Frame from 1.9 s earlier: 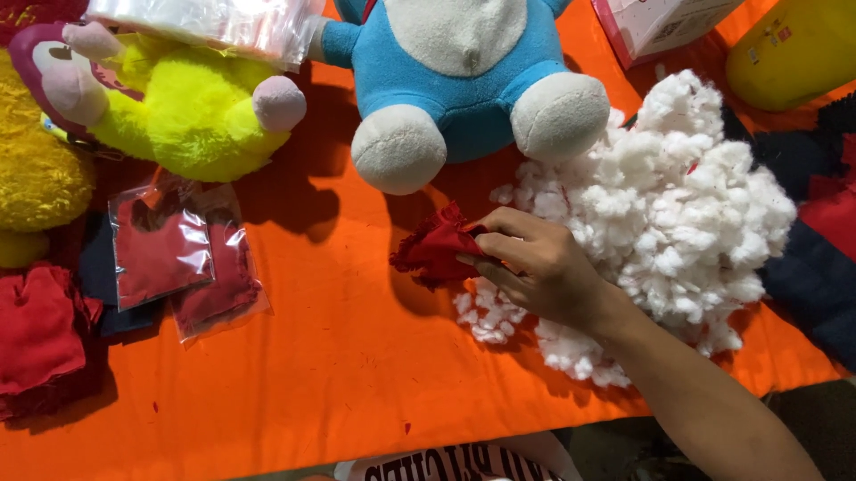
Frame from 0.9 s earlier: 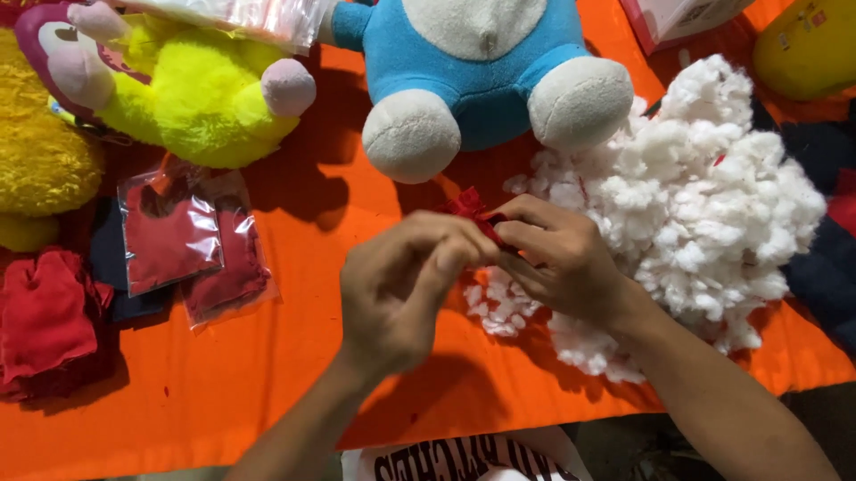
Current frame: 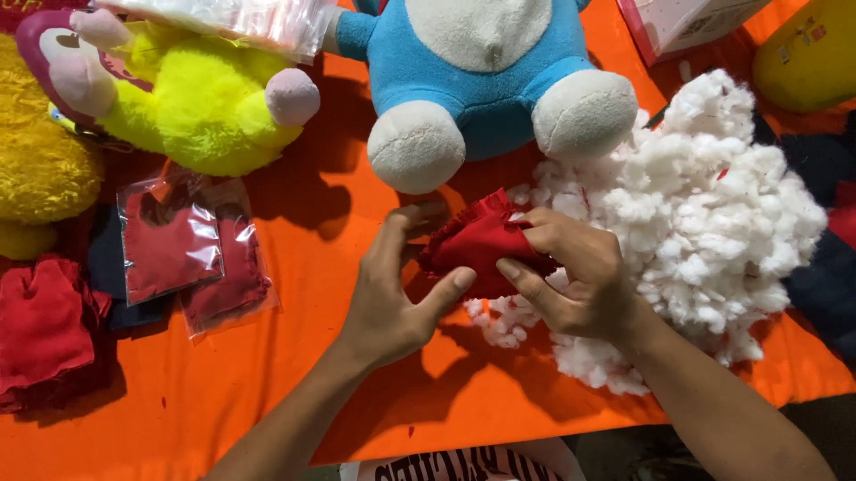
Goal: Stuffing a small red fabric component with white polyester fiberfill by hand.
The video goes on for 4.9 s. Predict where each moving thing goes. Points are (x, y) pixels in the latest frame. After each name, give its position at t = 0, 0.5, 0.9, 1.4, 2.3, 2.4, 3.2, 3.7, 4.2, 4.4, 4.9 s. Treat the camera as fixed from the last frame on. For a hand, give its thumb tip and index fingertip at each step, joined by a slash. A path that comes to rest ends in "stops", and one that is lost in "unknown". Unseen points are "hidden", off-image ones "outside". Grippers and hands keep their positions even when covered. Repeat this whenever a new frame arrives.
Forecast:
small red fabric pouch: (481, 243) (469, 252) (447, 243) stops
left hand: (461, 263)/(439, 215) (455, 271)/(463, 241) (442, 259)/(438, 248) (443, 249)/(432, 253) (441, 245)/(427, 255) stops
right hand: (499, 259)/(503, 254) (480, 266)/(495, 272) (519, 255)/(517, 246) (478, 287)/(481, 282) (487, 273)/(491, 266) (487, 270)/(494, 264) (485, 253)/(491, 245) (492, 251)/(488, 244) (488, 256)/(483, 243) (488, 257)/(479, 250) (492, 243)/(491, 254)

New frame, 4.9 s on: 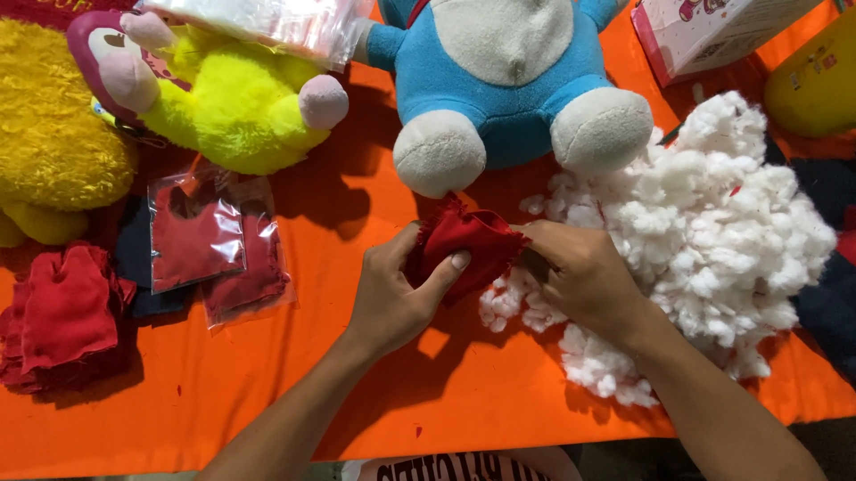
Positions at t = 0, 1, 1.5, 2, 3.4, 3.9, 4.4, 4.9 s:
small red fabric pouch: (464, 243) (469, 248) (469, 258) (475, 265) (478, 266) (478, 268) (477, 264) (481, 261)
left hand: (464, 253)/(447, 264) (473, 253)/(456, 262) (477, 268)/(468, 261) (482, 279)/(476, 259) (472, 284)/(474, 267) (473, 286)/(477, 274) (471, 284)/(477, 276) (481, 282)/(475, 287)
right hand: (508, 249)/(506, 259) (535, 218)/(517, 202) (514, 246)/(501, 240) (500, 272)/(501, 263) (490, 285)/(498, 284) (487, 290)/(495, 286) (486, 289)/(499, 286) (493, 291)/(494, 281)

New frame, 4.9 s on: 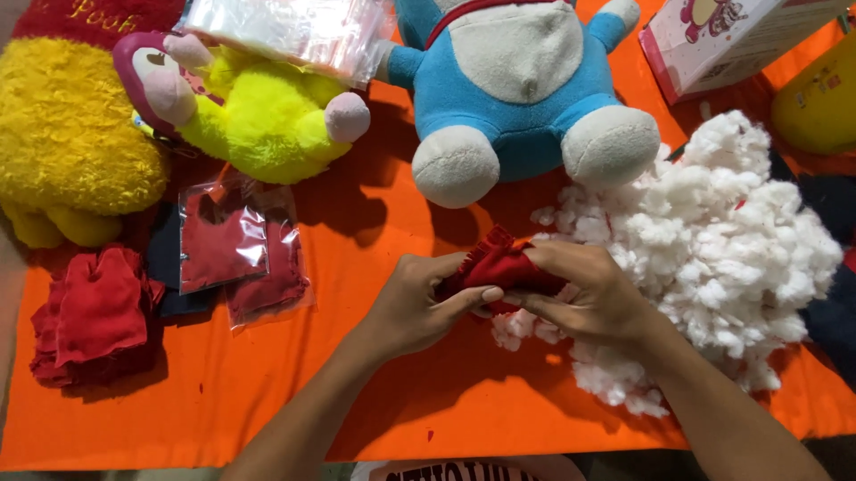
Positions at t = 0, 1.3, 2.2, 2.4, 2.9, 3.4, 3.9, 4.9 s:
small red fabric pouch: (495, 267) (483, 257) stops
left hand: (495, 287)/(489, 292) (473, 263)/(466, 282) (472, 267)/(469, 281) (472, 265)/(467, 281) stops
right hand: (506, 296)/(507, 287) (517, 295)/(519, 277) (516, 278)/(510, 270) (517, 279)/(508, 270) (516, 272)/(507, 263) (519, 273)/(512, 265) (525, 267)/(514, 250) (513, 282)/(526, 271)

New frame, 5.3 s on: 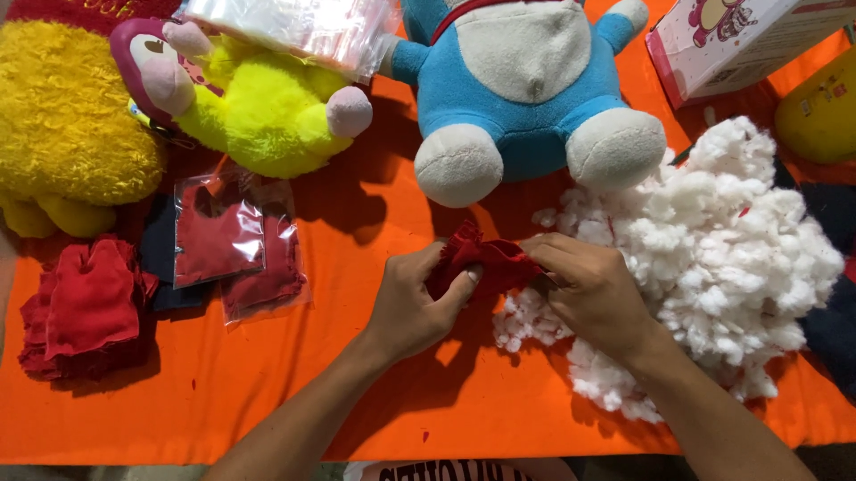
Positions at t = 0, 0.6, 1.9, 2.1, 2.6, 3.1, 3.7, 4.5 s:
small white fiberfill tuft: hidden hidden (542, 245) (530, 253) hidden hidden (514, 267) (513, 269)
left hand: (473, 269)/(464, 286) (473, 270)/(464, 288) (473, 270)/(464, 287) (473, 270)/(464, 287) (486, 276)/(463, 279) (480, 276)/(469, 277) (483, 285)/(474, 284) (490, 286)/(477, 289)
right hand: (523, 274)/(513, 261) (523, 276)/(518, 257) (545, 232)/(548, 231) (534, 234)/(538, 231) (538, 241)/(519, 233) (535, 248)/(516, 233) (518, 269)/(516, 255) (527, 270)/(520, 273)

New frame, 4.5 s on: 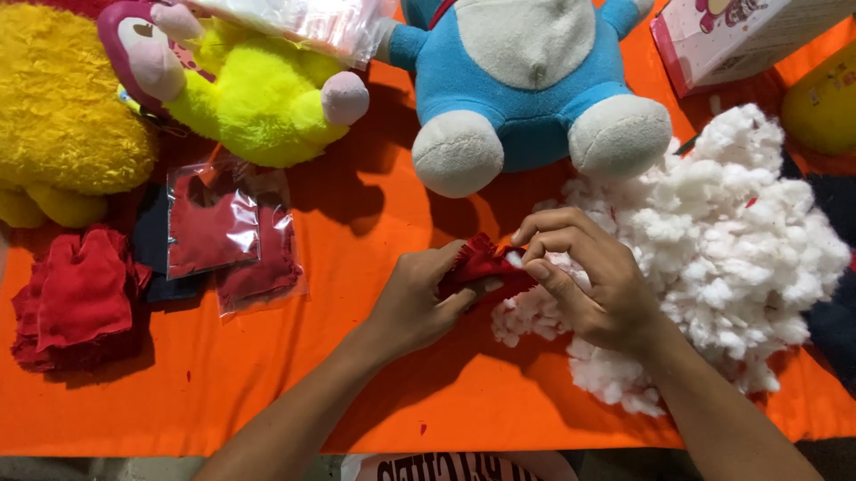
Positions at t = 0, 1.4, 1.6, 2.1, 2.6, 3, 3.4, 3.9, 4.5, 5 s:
small red fabric pouch: (481, 265) (481, 269) (484, 273) (495, 262) (499, 266) (495, 270) (492, 264) (488, 262) (462, 237) (465, 237)
left hand: (490, 276)/(478, 279) (493, 287)/(496, 267) (493, 288)/(498, 270) (490, 285)/(500, 265) (489, 285)/(497, 287) (484, 287)/(495, 286) (483, 281)/(488, 284) (483, 279)/(486, 279) (463, 255)/(461, 257) (454, 259)/(458, 258)
right hand: (529, 261)/(522, 263) (502, 286)/(514, 278) (494, 293)/(515, 289) (511, 282)/(517, 268) (510, 292)/(520, 292) (500, 301)/(512, 305) (505, 292)/(508, 270) (497, 288)/(508, 275) (516, 274)/(506, 245) (505, 314)/(496, 297)

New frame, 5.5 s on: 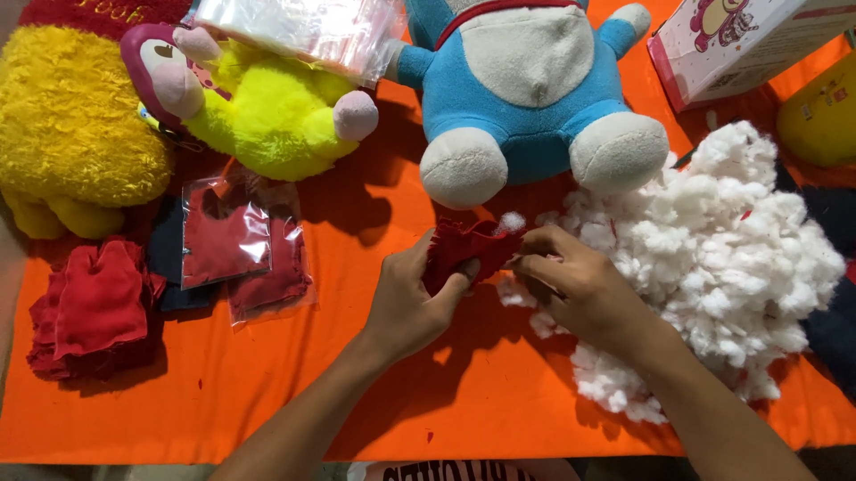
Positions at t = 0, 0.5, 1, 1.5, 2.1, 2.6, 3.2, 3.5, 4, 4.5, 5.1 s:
small red fabric pouch: (468, 251) (471, 253) (472, 255) (476, 260) (481, 269) (482, 272) (487, 283) (485, 287) (497, 287) (500, 284) (496, 279)
small white fiberfill tuft: (511, 222) (514, 225) (515, 226) (522, 234) (523, 252) (519, 265) hidden hidden hidden hidden hidden
left hand: (460, 268)/(464, 271) (461, 271)/(465, 274) (462, 271)/(467, 275) (469, 275)/(473, 280) (481, 279)/(485, 274) (483, 290)/(489, 268) (490, 296)/(500, 268) (492, 298)/(501, 276) (496, 295)/(507, 272) (498, 294)/(504, 283) (495, 295)/(502, 278)
right hand: (518, 284)/(513, 272) (541, 271)/(513, 254) (550, 246)/(534, 238) (559, 240)/(551, 229) (531, 249)/(526, 233) (537, 266)/(521, 266) (524, 286)/(520, 271) (515, 305)/(519, 297) (505, 316)/(528, 309) (521, 304)/(524, 291) (514, 294)/(521, 284)

